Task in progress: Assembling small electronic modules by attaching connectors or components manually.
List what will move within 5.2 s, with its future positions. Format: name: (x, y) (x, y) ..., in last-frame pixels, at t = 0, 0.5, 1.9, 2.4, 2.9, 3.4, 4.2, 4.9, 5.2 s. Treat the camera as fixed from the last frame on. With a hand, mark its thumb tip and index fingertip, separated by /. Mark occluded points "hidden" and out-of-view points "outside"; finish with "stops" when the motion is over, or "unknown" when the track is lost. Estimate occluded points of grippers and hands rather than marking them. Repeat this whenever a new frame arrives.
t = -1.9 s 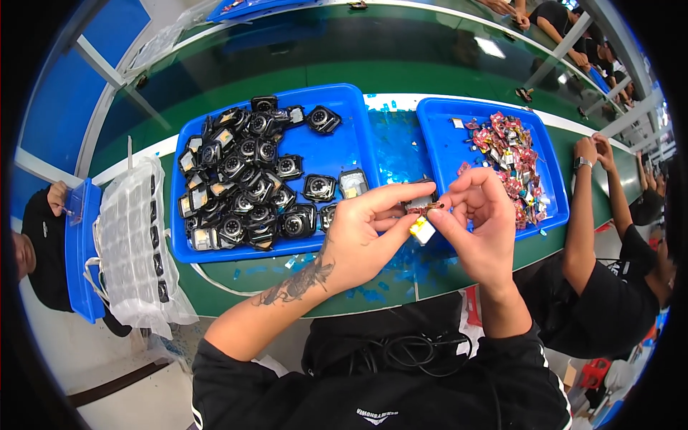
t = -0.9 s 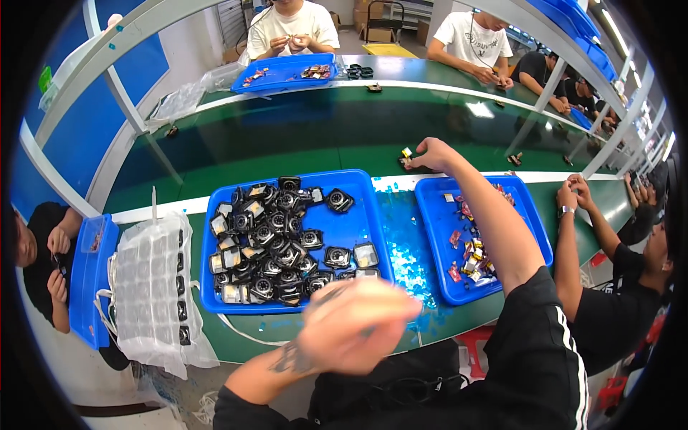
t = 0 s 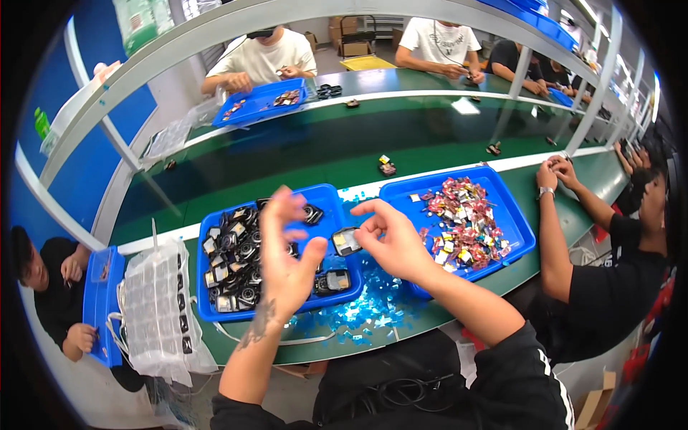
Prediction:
black watch housing: (347, 241) (357, 249) (354, 272) (367, 267) (355, 256) (381, 254) (386, 254) (384, 254) (376, 248)
red circuit board with battery: hidden hidden (392, 262) (399, 260) (392, 283) (391, 268) (396, 273) (401, 278) (394, 268)
left hand: (324, 244)/(287, 197) (346, 230)/(362, 228) (377, 265)/(381, 260) (371, 258)/(382, 253) (355, 252)/(354, 240) (377, 269)/(384, 242) (382, 274)/(390, 246) (374, 266)/(382, 241) (366, 258)/(371, 231)
right hand: (355, 237)/(357, 224) (439, 226)/(445, 219) (391, 268)/(395, 260) (406, 247)/(408, 242) (390, 280)/(388, 271) (393, 265)/(394, 257) (391, 266)/(391, 260) (392, 259)/(402, 241) (398, 274)/(397, 258)

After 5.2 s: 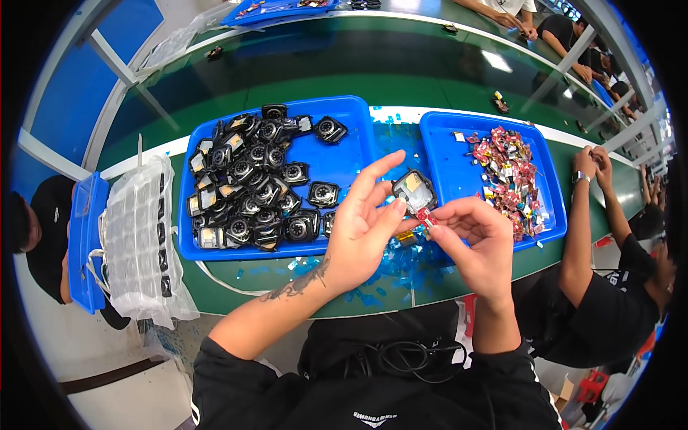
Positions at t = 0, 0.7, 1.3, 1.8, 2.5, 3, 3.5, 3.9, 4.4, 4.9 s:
black watch housing: (414, 191) (418, 221) (417, 217) (425, 214) (414, 87) (433, 85) stops
red circuit board with battery: (425, 218) (438, 237) (434, 220) (429, 215) (410, 85) (432, 84) stops
black watch housing: (323, 195) (323, 195) (323, 195) (323, 195) (323, 195) (323, 195) (362, 184) (367, 180) (373, 188) (386, 192)
red circuit board with battery: hidden hidden hidden hidden hidden hidden hidden hidden (480, 167) (425, 216)
left hand: (400, 202)/(411, 167) (415, 239)/(426, 224) (418, 238)/(421, 210) (416, 230)/(415, 195) (427, 251)/(439, 223) (437, 276)/(464, 265) (339, 162)/(368, 161) (371, 175)/(372, 175) (391, 189)/(393, 172) (421, 229)/(418, 213)
right hand: (434, 231)/(437, 210) (453, 236)/(459, 212) (437, 227)/(455, 201) (433, 227)/(449, 195) (407, 93)/(418, 76) (362, 129)/(362, 121) (372, 192)/(368, 171) (471, 160)/(473, 149) (484, 161)/(482, 153) (432, 215)/(428, 211)

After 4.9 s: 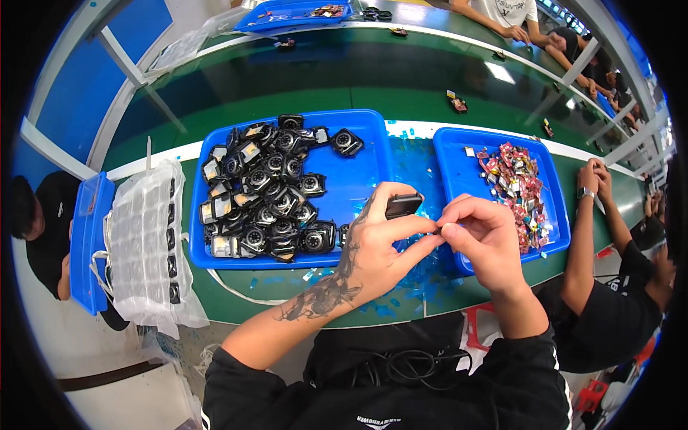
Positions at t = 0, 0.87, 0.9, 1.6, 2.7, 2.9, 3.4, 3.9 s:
black watch housing: (402, 205) (393, 201) (391, 200) (408, 208) (444, 208) (445, 212) (443, 195) (444, 207)
red circuit board with battery: (440, 229) (445, 217) (442, 215) (464, 222) (494, 225) (494, 232) (493, 223) (495, 224)
left hand: (435, 242)/(433, 226) (424, 230)/(421, 219) (423, 229)/(420, 218) (403, 219)/(406, 196) (419, 233)/(425, 194) (420, 237)/(428, 199) (410, 216)/(408, 173) (415, 234)/(432, 212)
right hand: (447, 229)/(443, 224) (436, 217)/(429, 203) (438, 219)/(432, 206) (435, 230)/(434, 222) (437, 226)/(441, 219) (439, 227)/(445, 222) (418, 249)/(431, 218) (441, 242)/(451, 238)

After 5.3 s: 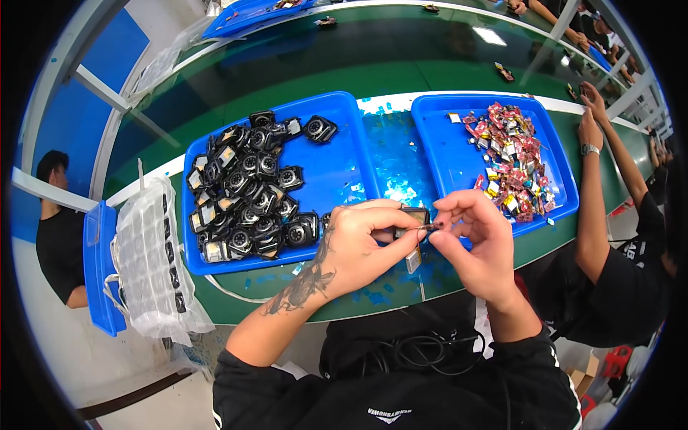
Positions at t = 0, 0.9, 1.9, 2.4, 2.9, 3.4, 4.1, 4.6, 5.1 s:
black watch housing: (413, 219) (389, 200) (414, 54) stops
red circuit board with battery: (427, 230) (393, 209) (411, 54) stops
black watch housing: (318, 129) (318, 129) (300, 138) (342, 138) (345, 176) (357, 172) stops
left hand: (413, 236)/(417, 219) (407, 216)/(393, 160) (404, 238)/(388, 211) (322, 154)/(311, 138) (351, 173)/(352, 163) (386, 191)/(395, 179) stops
right hand: (432, 229)/(438, 216) (417, 208)/(420, 175) (312, 154)/(312, 131) (350, 119)/(349, 126) (462, 158)/(471, 148) (498, 139)/(498, 134) (502, 154)/(507, 154) (510, 152)/(510, 148) (498, 180)/(499, 168)

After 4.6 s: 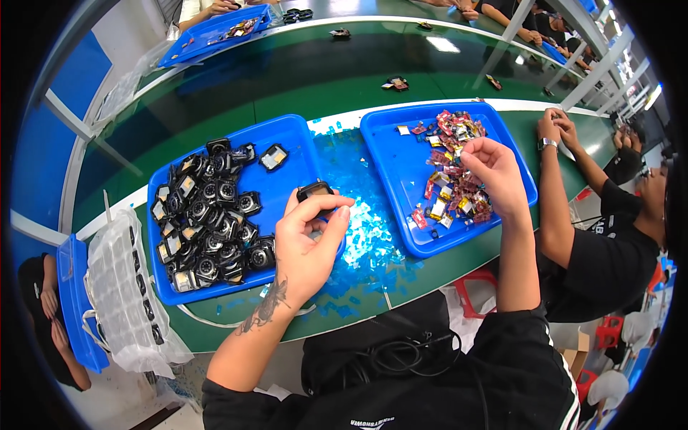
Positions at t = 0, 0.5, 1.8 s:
black watch housing: (315, 195) (318, 194) (355, 229)
red circuit board with battery: (456, 160) (449, 178) (394, 238)
left hand: (345, 213)/(349, 201) (343, 211)/(348, 200) (388, 252)/(384, 245)
right hand: (463, 157)/(463, 154) (452, 185)/(453, 174) (396, 228)/(397, 224)

